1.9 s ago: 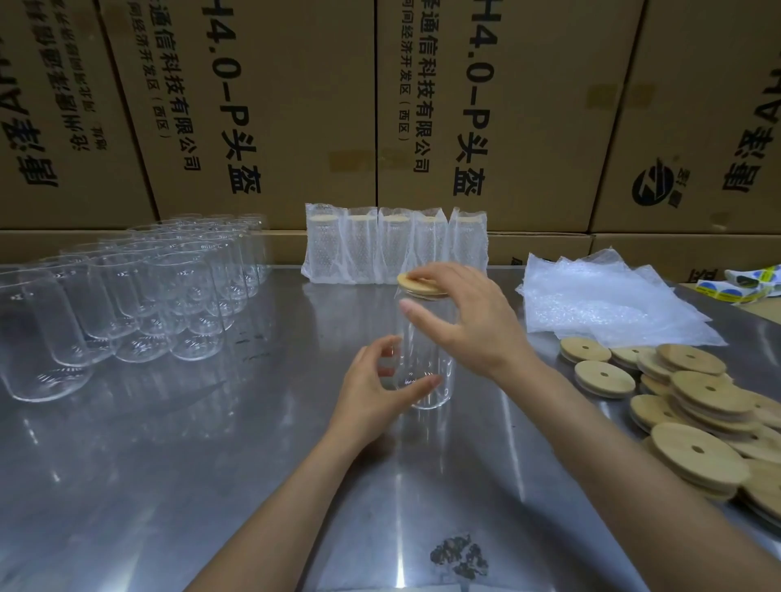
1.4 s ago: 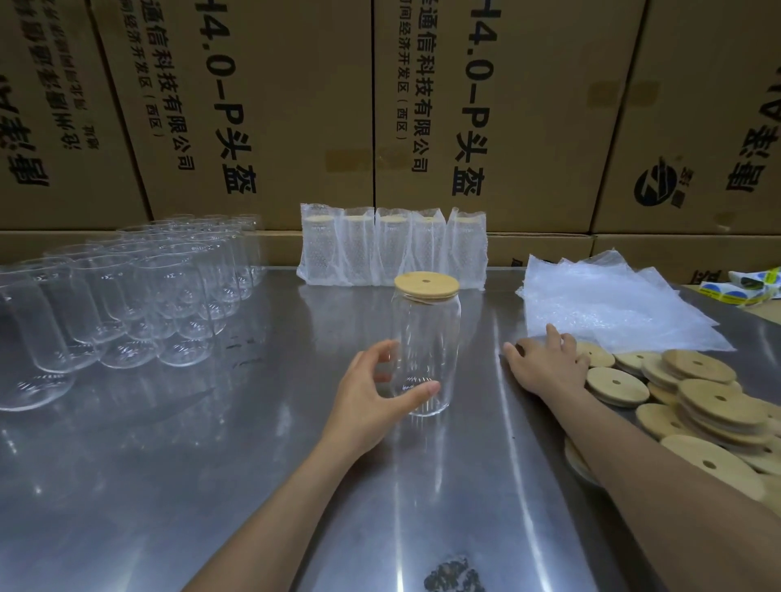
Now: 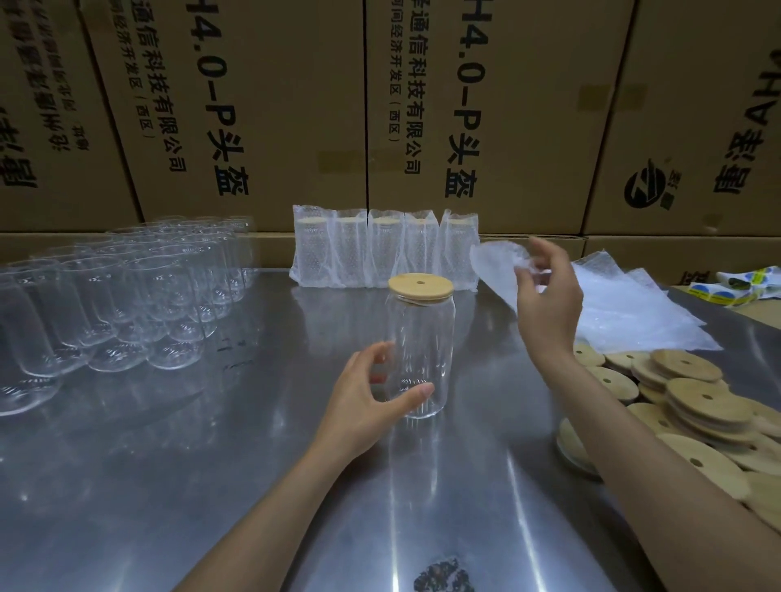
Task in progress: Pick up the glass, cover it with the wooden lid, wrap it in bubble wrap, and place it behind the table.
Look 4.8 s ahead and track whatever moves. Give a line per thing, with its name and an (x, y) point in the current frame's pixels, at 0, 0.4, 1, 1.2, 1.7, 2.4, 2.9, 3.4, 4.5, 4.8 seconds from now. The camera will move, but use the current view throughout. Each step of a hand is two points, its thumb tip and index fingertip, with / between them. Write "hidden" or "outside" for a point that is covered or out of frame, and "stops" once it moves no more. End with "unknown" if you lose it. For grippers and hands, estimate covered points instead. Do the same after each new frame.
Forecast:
clear drinking glass: (421, 354) (416, 354) (416, 354) (416, 354) (450, 334) (480, 319) (457, 325) (438, 336) (401, 345) (400, 351)
round wooden lid: (421, 287) (421, 287) (421, 287) (421, 287) (477, 282) (538, 312) (515, 323) (496, 345) (458, 339) (454, 349)
bubble wrap bag: (537, 278) (412, 154) (333, 311) (330, 341) (325, 381) (342, 379) (313, 371) (309, 376) (329, 340) (337, 343)
left hand: (431, 386)/(397, 339) (394, 335)/(356, 288) (297, 330)/(301, 310) (288, 345)/(286, 323) (342, 381)/(340, 363) (276, 368)/(304, 366) (368, 363)/(342, 406) (398, 383)/(368, 372) (400, 338)/(395, 339) (404, 327)/(406, 319)
right hand: (523, 265)/(529, 239) (440, 229)/(423, 217) (359, 327)/(356, 303) (422, 292)/(422, 260) (441, 309)/(488, 277) (516, 291)/(530, 310) (488, 299)/(495, 310) (460, 317)/(471, 328) (419, 323)/(445, 322) (422, 330)/(430, 335)

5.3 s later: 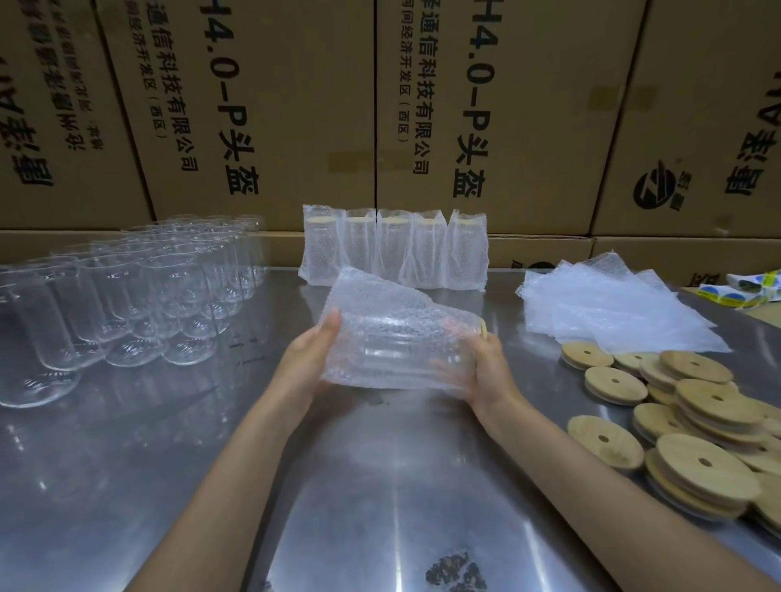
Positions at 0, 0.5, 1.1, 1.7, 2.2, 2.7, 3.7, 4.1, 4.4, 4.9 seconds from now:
clear drinking glass: (409, 347) (402, 353) (401, 355) (405, 316) (464, 330) (421, 353) (394, 322) (488, 280) (487, 266) (475, 262)
round wooden lid: (476, 343) (468, 350) (464, 353) (453, 285) (502, 275) (417, 284) (387, 269) (503, 245) (494, 232) (474, 228)
bubble wrap bag: (397, 336) (399, 340) (399, 350) (399, 316) (447, 322) (418, 345) (399, 310) (484, 276) (486, 263) (473, 258)
left hand: (345, 310)/(360, 327) (345, 305)/(364, 314) (377, 337)/(376, 325) (390, 322)/(363, 317) (466, 367)/(439, 323) (450, 374)/(437, 321) (401, 271)/(369, 225) (411, 346)/(395, 306) (419, 349)/(406, 317) (420, 351)/(405, 314)
right hand: (438, 325)/(450, 325) (442, 326)/(445, 316) (437, 334)/(426, 329) (394, 326)/(352, 335) (477, 281)/(453, 279) (405, 339)/(403, 294) (354, 378)/(407, 306) (448, 295)/(508, 296) (460, 282)/(513, 272) (459, 279)/(499, 265)

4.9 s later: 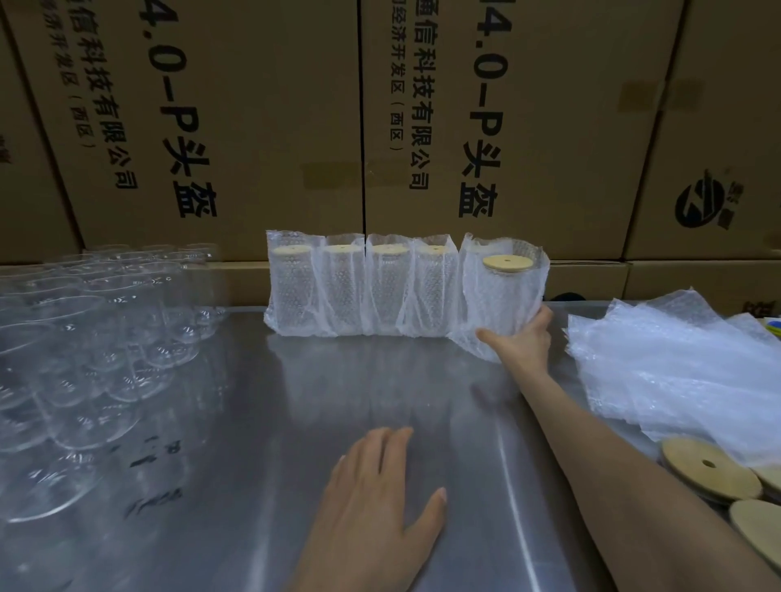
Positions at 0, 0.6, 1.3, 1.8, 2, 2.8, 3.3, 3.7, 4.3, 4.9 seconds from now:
clear drinking glass: outside outside outside outside outside outside outside outside (422, 469) (425, 471)
left hand: (443, 477)/(413, 405) (445, 478)/(415, 405) (444, 479)/(416, 409) (437, 476)/(412, 421) (422, 482)/(402, 444) outside outside outside (467, 536)/(396, 480) (468, 549)/(378, 453)
right hand: (479, 327)/(531, 307) (476, 322)/(524, 300) (479, 330)/(531, 304) (482, 360)/(544, 340) (475, 398)/(484, 390) (455, 531)/(459, 558) (450, 531)/(453, 555) (433, 539)/(434, 561) (435, 510)/(463, 456) (486, 487)/(490, 460)

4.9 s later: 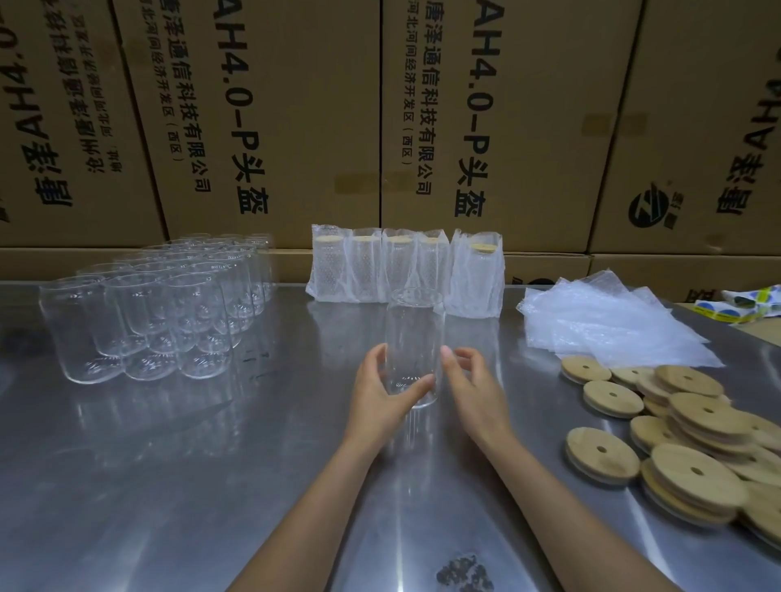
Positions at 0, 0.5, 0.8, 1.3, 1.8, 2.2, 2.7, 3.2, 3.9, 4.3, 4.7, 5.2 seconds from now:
clear drinking glass: (414, 349) (413, 350) (414, 351) (413, 350) (414, 349) (416, 353) (420, 356) (423, 353) stops
round wooden lid: (602, 453) (585, 445) (503, 406) (476, 364) (410, 285) (415, 295) (420, 298) (427, 295) stops
bubble wrap bag: (600, 320) (600, 320) (600, 320) (600, 320) (600, 320) (600, 320) (600, 320) (600, 320) (585, 315) (582, 317) (563, 319) (511, 295)
left hand: (433, 379)/(390, 345) (429, 379)/(388, 346) (429, 382)/(391, 349) (427, 381)/(387, 348) (427, 380)/(388, 348) (431, 382)/(396, 350) (434, 383)/(399, 351) (433, 384)/(401, 350) (436, 384)/(408, 355) (435, 385)/(408, 356) (436, 386)/(409, 357) (427, 360)/(396, 334)
right hand: (441, 348)/(449, 349) (471, 398)/(506, 371) (439, 401)/(443, 364) (459, 358)/(470, 339) (387, 282)/(394, 267) (390, 311)/(400, 284) (394, 306)/(400, 284) (544, 347)/(560, 337) (575, 344)/(570, 334) (558, 347)/(577, 342) (569, 334)/(567, 341) (563, 281)/(554, 275)

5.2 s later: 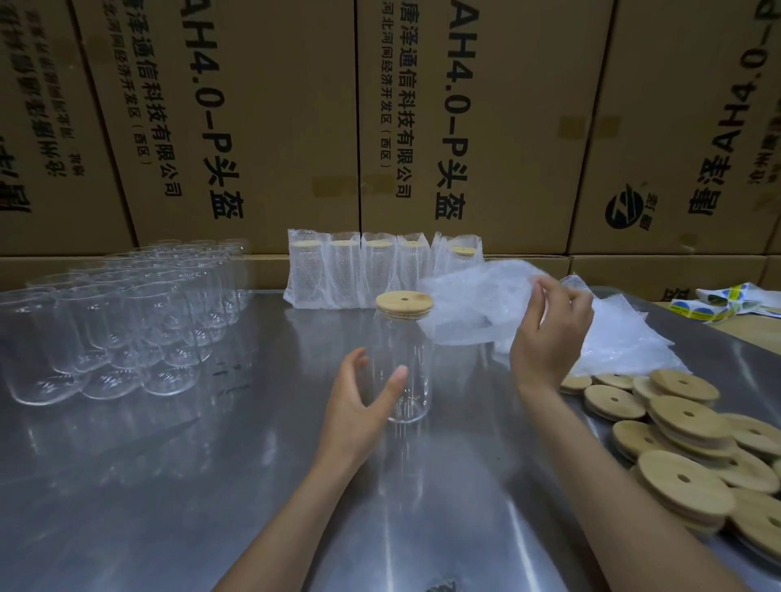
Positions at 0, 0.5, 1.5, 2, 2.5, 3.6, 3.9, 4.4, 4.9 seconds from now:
clear drinking glass: (403, 364) (403, 364) (434, 355) (374, 356) (372, 372) (389, 365) (394, 374) (393, 377) (373, 349)
round wooden lid: (404, 302) (404, 302) (480, 316) (441, 333) (435, 354) (462, 379) (455, 383) (453, 383) (426, 325)
bubble wrap bag: (488, 302) (414, 216) (313, 390) (337, 417) (244, 419) (367, 356) (381, 373) (384, 376) (361, 356)
left hand: (404, 371)/(372, 343) (364, 330)/(320, 281) (290, 405)/(294, 362) (320, 376)/(327, 374) (293, 365)/(284, 355) (289, 311)/(257, 293) (348, 339)/(353, 341) (357, 334)/(366, 340) (334, 331)/(344, 332)
right hand: (541, 285)/(533, 279) (490, 245)/(476, 238) (431, 337)/(487, 307) (404, 345)/(423, 310) (374, 385)/(430, 321) (433, 348)/(419, 347) (429, 356)/(413, 348) (430, 346)/(407, 348) (459, 326)/(459, 324)

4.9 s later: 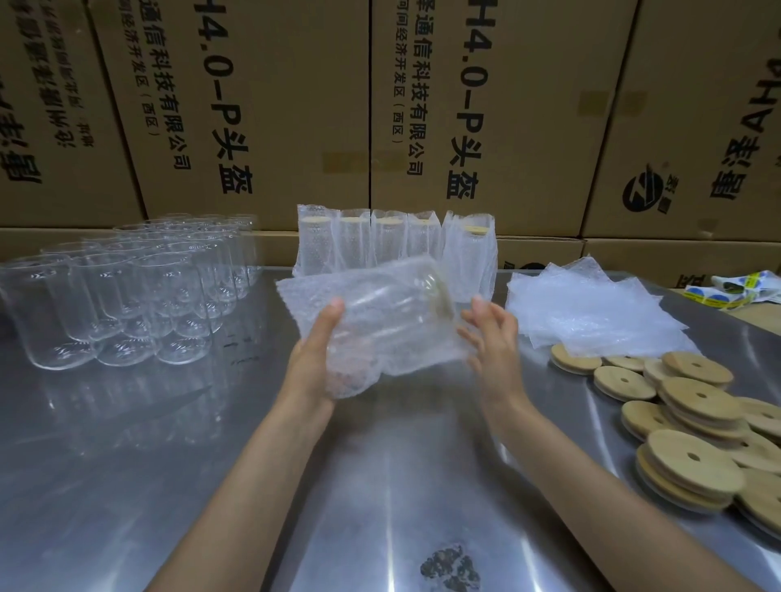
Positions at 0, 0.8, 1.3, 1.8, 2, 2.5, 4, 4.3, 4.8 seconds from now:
clear drinking glass: (384, 321) (445, 348) (452, 359) (409, 373) (392, 370) (400, 333) (428, 262) stops
round wooden lid: (438, 299) (489, 302) (465, 291) (406, 307) (381, 303) (404, 276) (431, 229) stops
bubble wrap bag: (376, 321) (430, 339) (449, 353) (414, 369) (397, 362) (399, 324) (427, 258) stops
left hand: (346, 301)/(354, 305) (427, 333)/(410, 323) (458, 399)/(446, 335) (445, 348)/(387, 264) (415, 319)/(363, 250) (393, 294)/(348, 251) (411, 353)/(385, 316) stops
right hand: (472, 300)/(471, 300) (490, 277)/(451, 280) (444, 307)/(439, 280) (426, 311)/(393, 287) (392, 393)/(381, 311) (367, 368)/(390, 319) (410, 273)/(448, 262) (410, 276)/(454, 265) (418, 281)/(454, 274)

